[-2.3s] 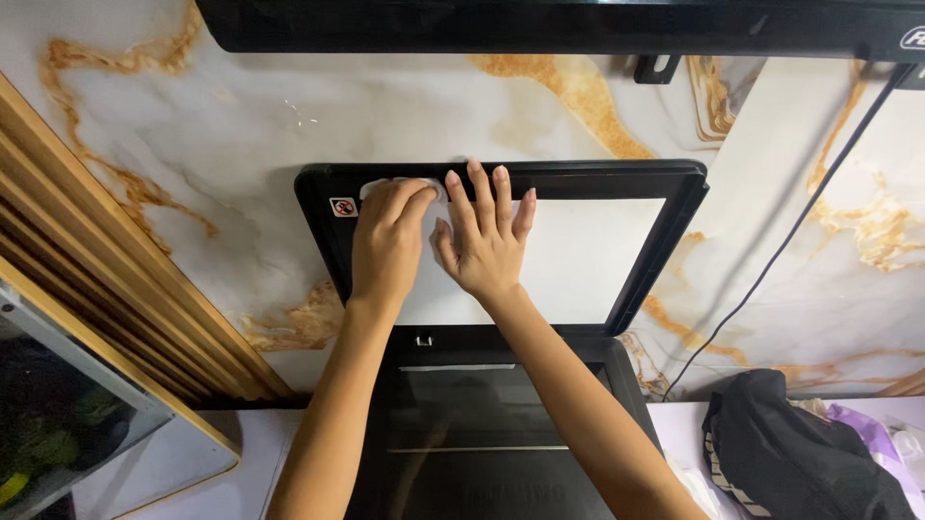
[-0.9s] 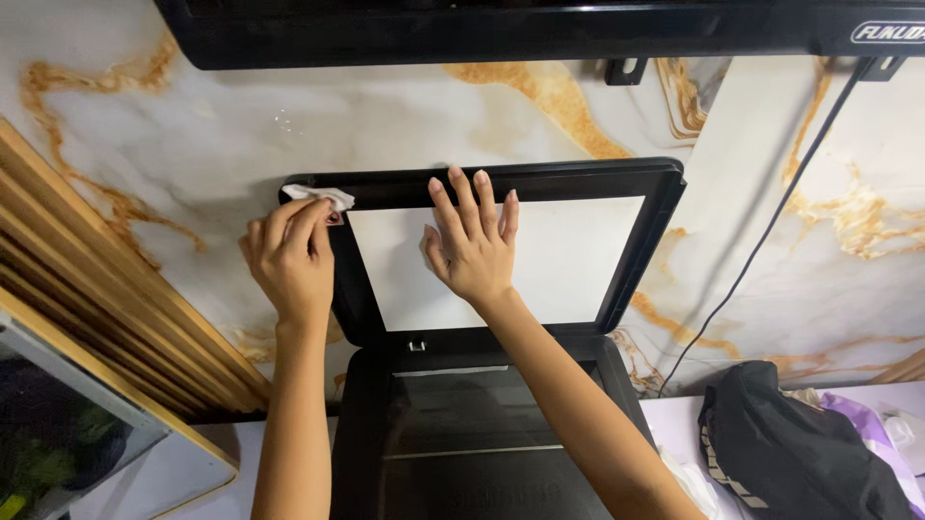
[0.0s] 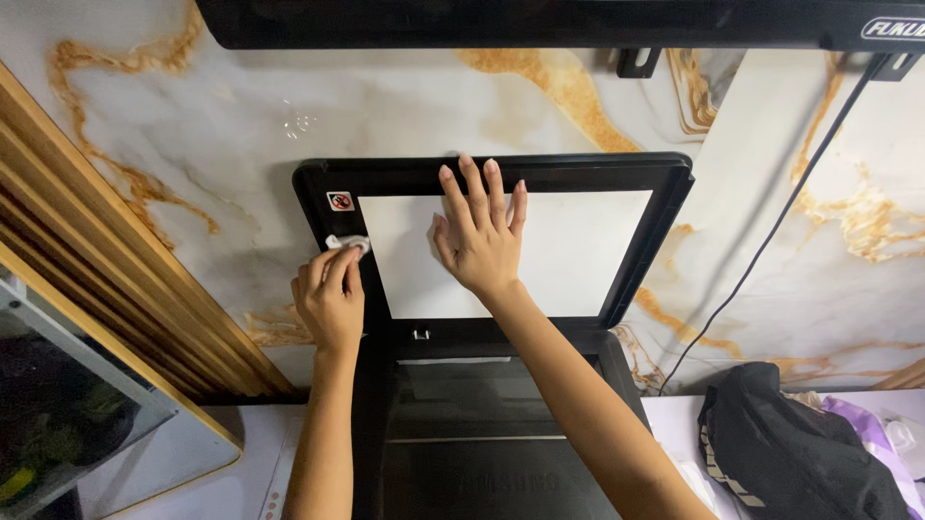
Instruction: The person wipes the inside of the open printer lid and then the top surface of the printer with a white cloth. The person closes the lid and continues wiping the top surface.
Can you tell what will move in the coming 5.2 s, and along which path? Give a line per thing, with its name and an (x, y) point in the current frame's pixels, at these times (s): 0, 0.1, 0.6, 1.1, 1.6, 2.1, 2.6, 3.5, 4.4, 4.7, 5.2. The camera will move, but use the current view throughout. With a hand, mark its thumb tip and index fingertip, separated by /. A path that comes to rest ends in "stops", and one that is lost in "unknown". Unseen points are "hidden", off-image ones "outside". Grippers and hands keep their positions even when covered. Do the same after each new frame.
white cloth: (348, 244) (350, 251) (361, 280) (364, 290) (346, 239) (293, 180) (310, 206) (326, 242) (333, 265) (334, 268) (343, 286)
left hand: (356, 257)/(353, 248) (359, 263)/(355, 255) (367, 292)/(365, 283) (366, 299)/(365, 292) (344, 245)/(340, 243) (311, 190)/(300, 189) (317, 206)/(312, 208) (330, 241)/(323, 252) (338, 265)/(330, 271) (342, 271)/(332, 274) (349, 289)/(337, 295)

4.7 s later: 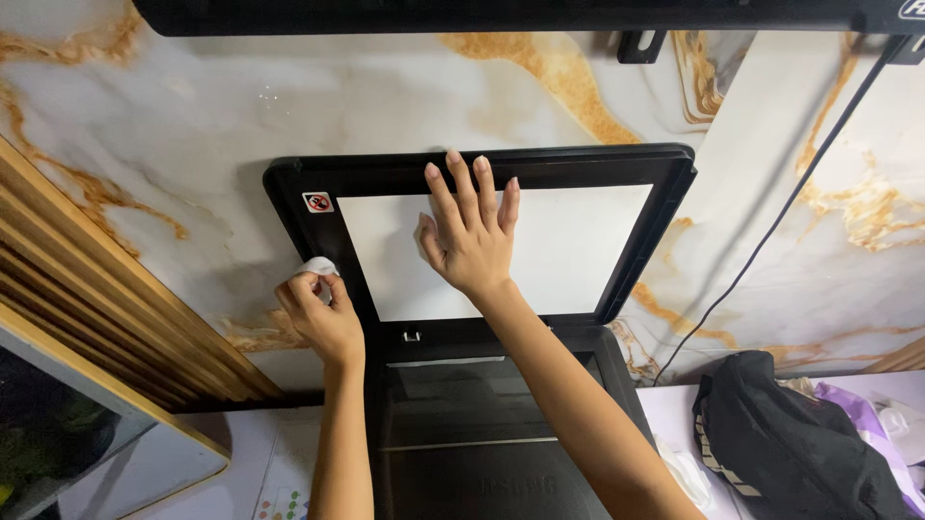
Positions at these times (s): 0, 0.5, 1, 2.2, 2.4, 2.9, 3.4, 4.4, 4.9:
white cloth: (319, 272) (329, 290) (337, 307) (308, 151) (323, 149) (437, 151) (569, 153) (620, 179) (641, 175)
black printer lid: (484, 244) (485, 244) (484, 246) (484, 246) (492, 248) (489, 252) (500, 262) (503, 267) (487, 262)
left hand: (328, 274)/(317, 278) (336, 292)/(323, 299) (347, 310)/(333, 315) (321, 181)/(325, 165) (332, 173)/(336, 164) (435, 172)/(450, 160) (551, 178)/(576, 160) (577, 188)/(588, 172) (561, 191)/(578, 167)
right hand: (428, 212)/(433, 164) (428, 211)/(433, 164) (428, 212)/(431, 166) (433, 213)/(433, 167) (444, 221)/(438, 170) (514, 224)/(505, 178) (612, 210)/(627, 164) (629, 182)/(646, 164) (662, 175)/(664, 163)

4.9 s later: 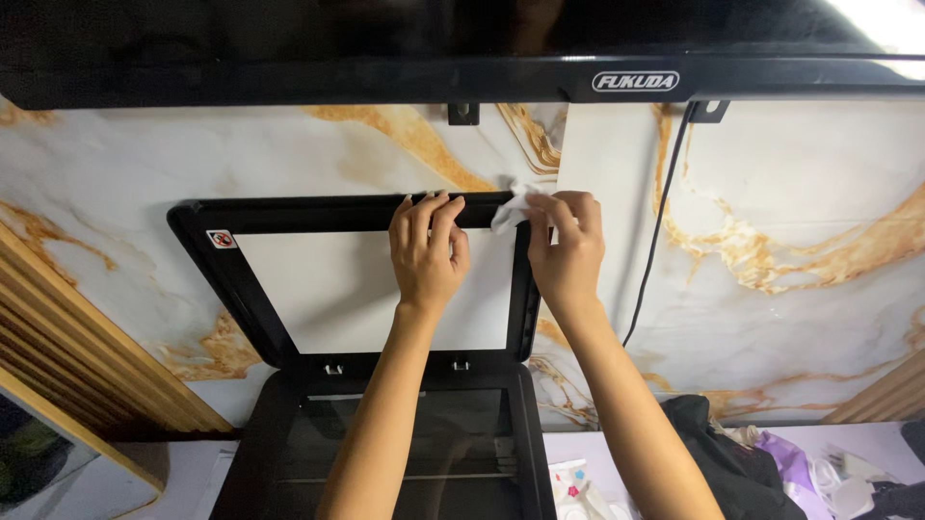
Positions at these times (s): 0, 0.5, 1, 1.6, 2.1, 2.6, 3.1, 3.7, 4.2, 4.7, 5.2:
white cloth: (515, 208) (536, 213) (541, 225) (537, 235) (533, 274) (533, 271) (537, 230) (548, 243) (562, 230) (556, 232) (554, 231)
right hand: (535, 209)/(533, 198) (550, 209)/(558, 208) (552, 229)/(560, 217) (541, 237)/(557, 231) (532, 276)/(550, 269) (540, 271)/(553, 259) (550, 234)/(554, 201) (558, 222)/(546, 228) (558, 218)/(548, 219) (554, 225)/(546, 213) (554, 213)/(547, 202)

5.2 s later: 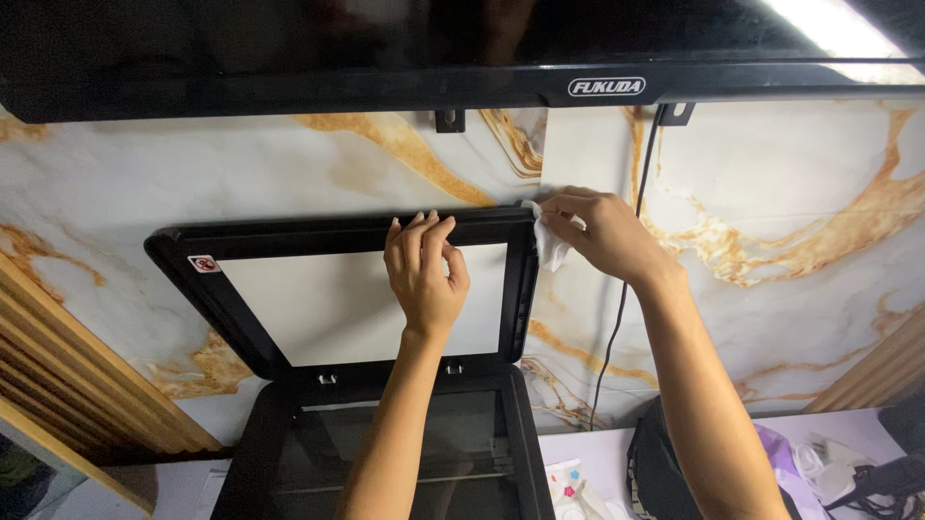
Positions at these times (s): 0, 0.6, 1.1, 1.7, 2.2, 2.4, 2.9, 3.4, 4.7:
white cloth: (548, 237) (537, 231) (550, 236) (547, 240) (544, 243) (538, 270) (531, 302) stops
right hand: (547, 219)/(539, 209) (534, 212)/(527, 200) (550, 224)/(536, 201) (550, 226)/(543, 211) (552, 235)/(543, 220) (549, 259)/(540, 242) (540, 288)/(530, 275) stops

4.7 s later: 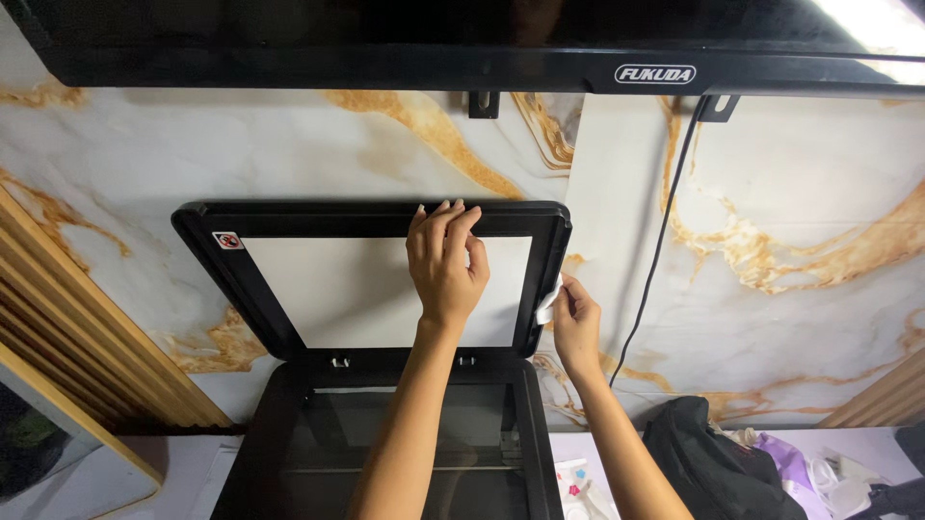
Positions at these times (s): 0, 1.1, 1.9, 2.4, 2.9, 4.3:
white cloth: (549, 300) (557, 277) (531, 316) (531, 325) (541, 327) (567, 462)
black printer lid: (382, 283) (384, 287) (381, 285) (378, 296) (360, 323) (373, 466)
left hand: (466, 229)/(474, 211) (468, 233)/(478, 215) (466, 240)/(476, 220) (466, 271)/(478, 252) (479, 300)/(472, 279) outside
right hand: (559, 289)/(547, 275) (572, 258)/(555, 243) (539, 306)/(536, 296) (543, 318)/(539, 305) (556, 320)/(552, 309) (590, 477)/(561, 454)

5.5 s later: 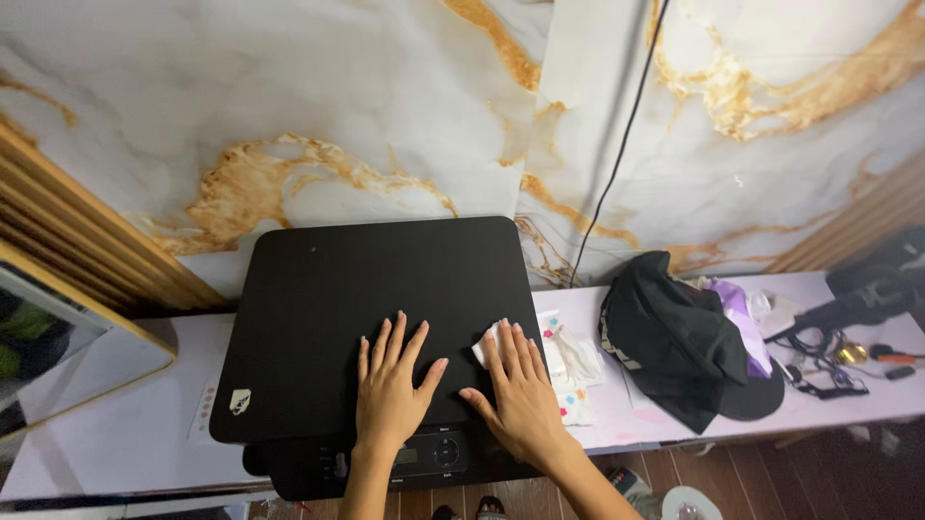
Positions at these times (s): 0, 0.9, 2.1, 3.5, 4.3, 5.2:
white cloth: (493, 345) (473, 319) (402, 271) (300, 243) stops
left hand: (445, 360)/(422, 325) (421, 346)/(409, 319) (315, 291)/(314, 264) (287, 276)/(279, 253) (282, 258)/(291, 248) (271, 252)/(280, 239)
right hand: (463, 390)/(490, 331) (444, 367)/(471, 308) (360, 294)/(400, 256) (310, 259)/(297, 229) (291, 256)/(286, 231) (293, 266)/(285, 242)

